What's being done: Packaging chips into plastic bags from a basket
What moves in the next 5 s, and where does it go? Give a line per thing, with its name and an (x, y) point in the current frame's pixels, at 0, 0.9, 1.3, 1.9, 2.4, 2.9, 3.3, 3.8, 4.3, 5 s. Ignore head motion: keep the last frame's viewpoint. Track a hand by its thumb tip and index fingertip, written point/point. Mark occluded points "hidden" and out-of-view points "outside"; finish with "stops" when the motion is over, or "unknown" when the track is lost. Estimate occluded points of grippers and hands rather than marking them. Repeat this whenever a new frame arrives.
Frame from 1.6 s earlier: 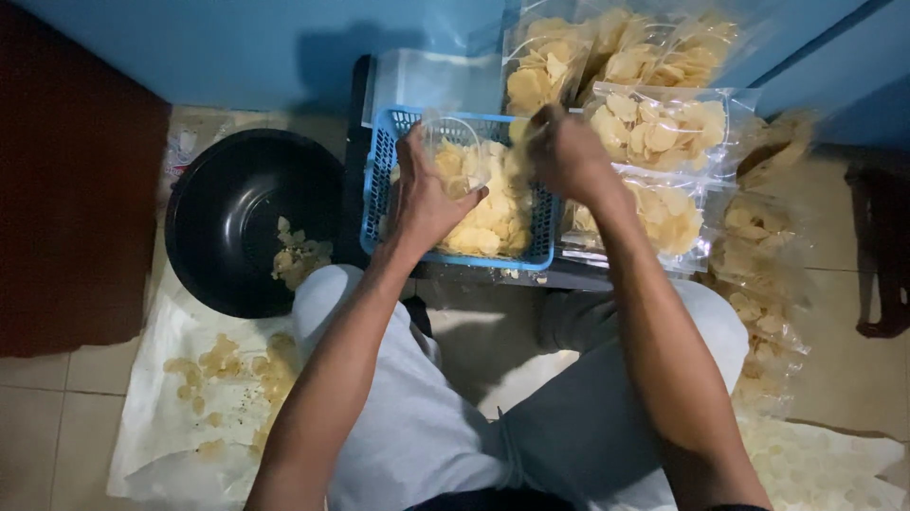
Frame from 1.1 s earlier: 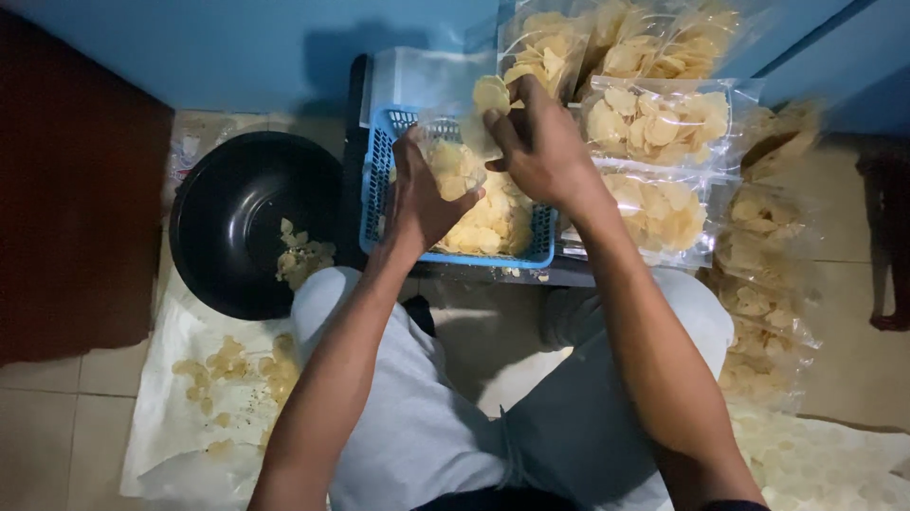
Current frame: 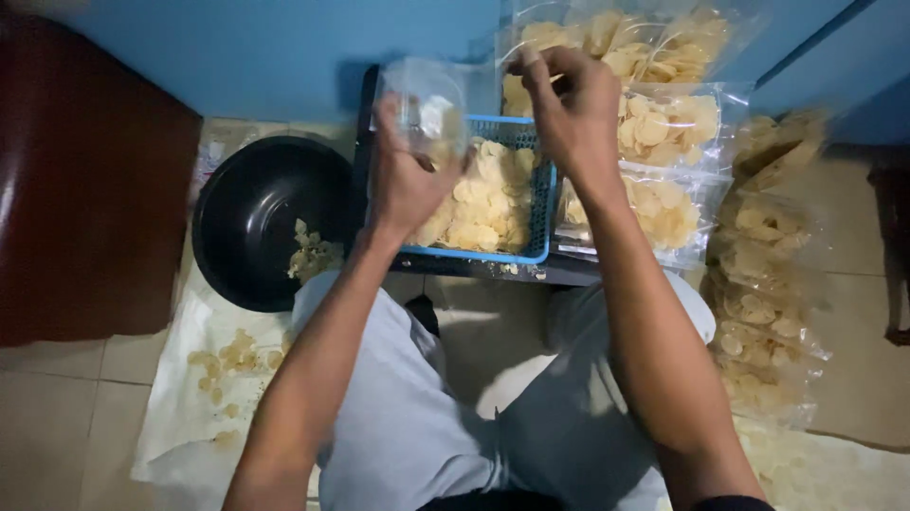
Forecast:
clear plastic bag: (429, 119) (426, 148) (425, 146) (434, 146) (446, 151) (460, 153) stops
handful of chips: hidden hidden hidden hidden (514, 176) (489, 89) (476, 111) (467, 142) hidden hidden
left hand: (471, 151)/(405, 96) (442, 154)/(409, 94) (443, 161)/(412, 98) (448, 166)/(421, 102) (455, 179)/(434, 107) (474, 191)/(446, 109) (468, 188)/(448, 109) (473, 189)/(453, 114) (467, 185)/(447, 116) (460, 182)/(442, 113)
right hand: (521, 46)/(507, 75) (491, 197)/(469, 160) (500, 190)/(496, 188) (516, 192)/(516, 189) (526, 183)/(532, 182) (495, 93)/(511, 85) (485, 116)/(503, 121) (483, 126)/(474, 133) (525, 113)/(533, 123) (520, 222)/(524, 213)

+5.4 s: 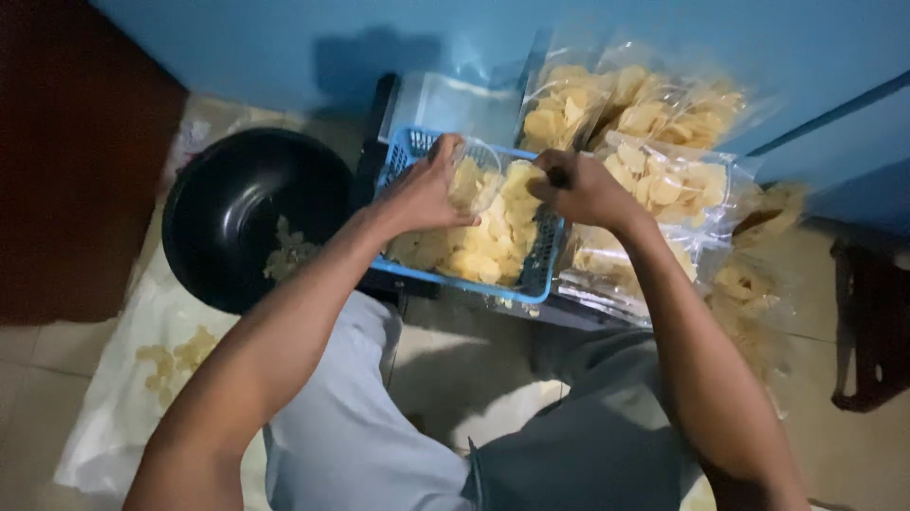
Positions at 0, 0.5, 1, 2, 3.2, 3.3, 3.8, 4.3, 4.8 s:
clear plastic bag: (473, 182) (472, 181) (474, 182) (482, 190) (483, 190) (483, 189) (481, 189) (477, 182) (442, 152)
handful of chips: (523, 185) (516, 182) (534, 150) (505, 166) (503, 177) (503, 173) hidden hidden hidden
left hand: (471, 221)/(462, 148) (472, 217)/(463, 149) (475, 220)/(464, 148) (482, 225)/(475, 153) (481, 227)/(474, 155) (480, 226)/(473, 157) (481, 225)/(476, 154) (476, 220)/(468, 144) (463, 173)/(423, 116)
right hand: (536, 192)/(540, 180) (531, 185)/(526, 184) (551, 155)/(543, 141) (526, 164)/(516, 144) (518, 164)/(509, 150) (519, 163)/(510, 146) (521, 163)/(507, 141) (544, 118)/(538, 113) (502, 205)/(521, 212)

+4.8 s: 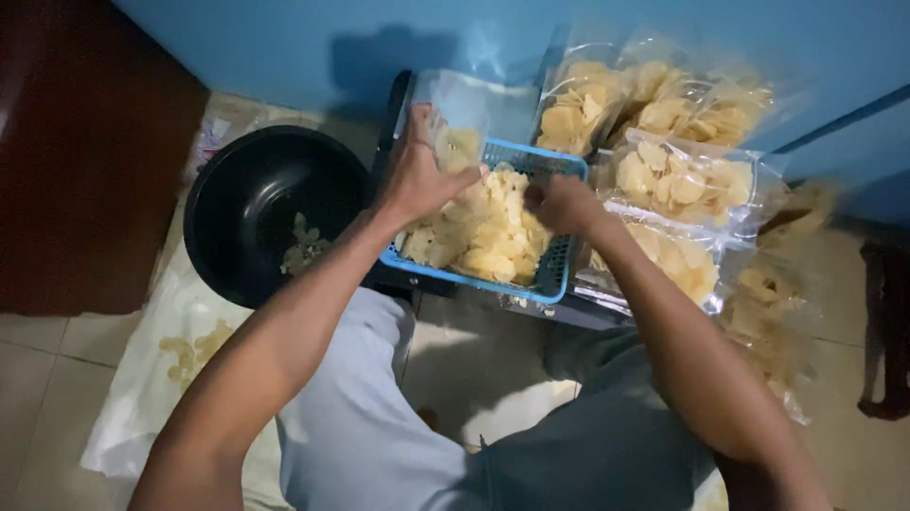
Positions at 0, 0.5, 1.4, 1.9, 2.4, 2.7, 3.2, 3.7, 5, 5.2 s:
clear plastic bag: (458, 148) (471, 168) (484, 179) (488, 186) (490, 186) (489, 184) (480, 158) (474, 166) (488, 190) (491, 189)
handful of chips: hidden hidden (540, 166) (516, 146) (507, 162) (493, 166) hidden hidden hidden hidden
left hand: (479, 169)/(439, 111) (483, 196)/(465, 127) (486, 221)/(474, 143) (493, 224)/(482, 146) (495, 227)/(484, 145) (497, 222)/(484, 143) (496, 183)/(464, 114) (482, 195)/(460, 128) (488, 227)/(482, 148) (486, 227)/(485, 149)
right hand: (518, 201)/(537, 209) (517, 231)/(524, 238) (556, 172)/(561, 162) (523, 154)/(530, 153) (531, 155)/(538, 175) (507, 158)/(523, 186) (562, 129)/(567, 151) (509, 234)/(516, 219) (523, 168)/(539, 166) (530, 162)/(548, 166)

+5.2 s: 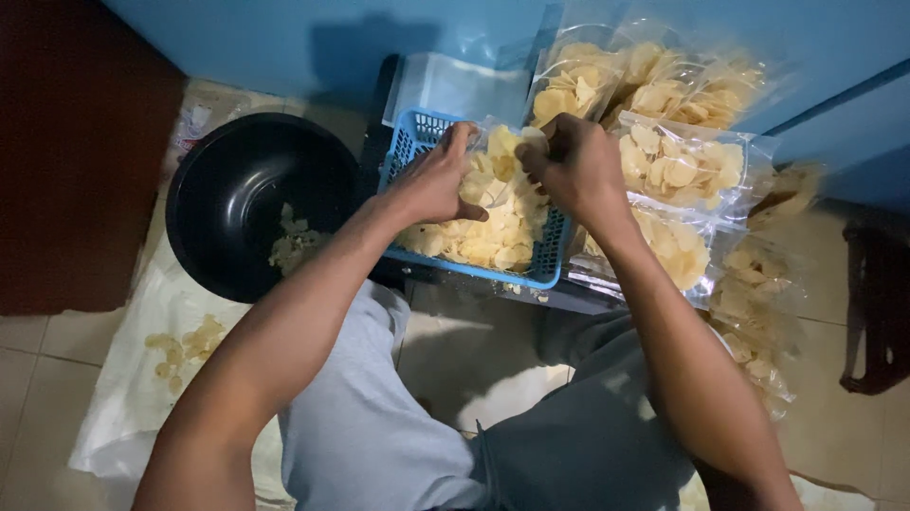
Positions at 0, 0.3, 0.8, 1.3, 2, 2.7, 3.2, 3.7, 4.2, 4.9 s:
clear plastic bag: (483, 179) (485, 179) (488, 184) (490, 179) (491, 178) (486, 163) (470, 151) (452, 154) (477, 175) (485, 177)
handful of chips: hidden hidden hidden hidden hidden hidden hidden hidden (542, 157) (502, 154)
left hand: (480, 217)/(477, 138) (484, 227)/(477, 143) (491, 231)/(483, 153) (483, 219)/(472, 147) (484, 217)/(476, 144) (489, 186)/(476, 117) (482, 168)/(448, 102) (471, 164)/(420, 84) (474, 209)/(470, 129) (479, 213)/(480, 132)
right hand: (524, 150)/(541, 154) (520, 150)/(553, 178) (505, 163)/(509, 175) (520, 156)/(522, 156) (516, 178)/(523, 178) (514, 136)/(511, 141) (520, 182)/(538, 198) (484, 229)/(484, 213) (550, 137)/(542, 130) (518, 141)/(503, 124)

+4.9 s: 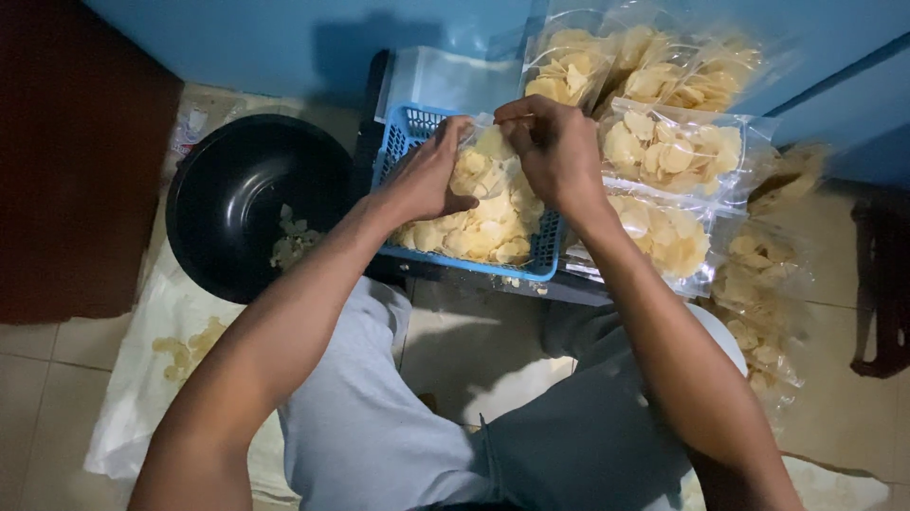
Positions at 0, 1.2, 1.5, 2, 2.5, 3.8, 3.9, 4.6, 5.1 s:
clear plastic bag: (478, 169) (451, 147) (464, 154) (468, 163) (473, 164) (478, 173) stops
handful of chips: hidden hidden hidden (504, 201) (518, 167) (490, 145) (488, 145) (488, 140) (486, 137)
left hand: (473, 205)/(471, 124) (465, 165)/(434, 101) (467, 191)/(452, 94) (468, 196)/(464, 114) (467, 199)/(466, 122) (473, 202)/(473, 129) (474, 204)/(471, 136) (472, 209)/(472, 136) (473, 212)/(466, 115)
right hand: (509, 131)/(493, 115) (487, 235)/(485, 222) (478, 232)/(485, 233) (508, 195)/(514, 189) (535, 184)/(541, 176) (501, 146)/(511, 143) (498, 146)/(509, 139) (491, 157)/(500, 145) (491, 146)/(501, 142)

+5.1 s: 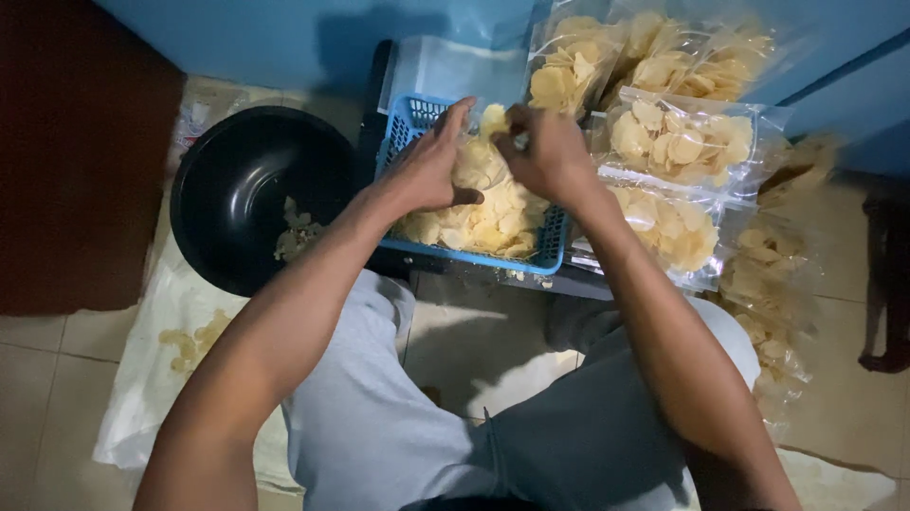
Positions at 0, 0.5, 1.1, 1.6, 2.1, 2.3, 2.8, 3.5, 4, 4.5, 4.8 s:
clear plastic bag: (481, 165) (485, 161) (484, 138) (476, 143) (446, 145) (463, 160) (476, 161) (481, 167) (481, 162) (450, 147) (466, 170)
handful of chips: hidden hidden hidden hidden hidden hidden (533, 160) (503, 134) hidden hidden hidden
left hand: (478, 205)/(472, 106) (482, 200)/(479, 104) (514, 169)/(464, 60) (467, 121)/(459, 165) (417, 106)/(403, 130) (440, 130)/(429, 157) (453, 146)/(434, 164) (455, 147)/(432, 164) (455, 142)/(429, 163) (424, 118)/(405, 141) (447, 153)/(434, 177)
right hand: (497, 138)/(508, 133) (516, 121)/(537, 158) (497, 128)/(501, 128) (468, 151)/(469, 156) (534, 139)/(526, 136) (534, 187)/(536, 183) (531, 195)/(537, 194) (504, 117)/(525, 108) (521, 90)/(525, 97) (529, 174)/(534, 193) (493, 249)/(495, 230)

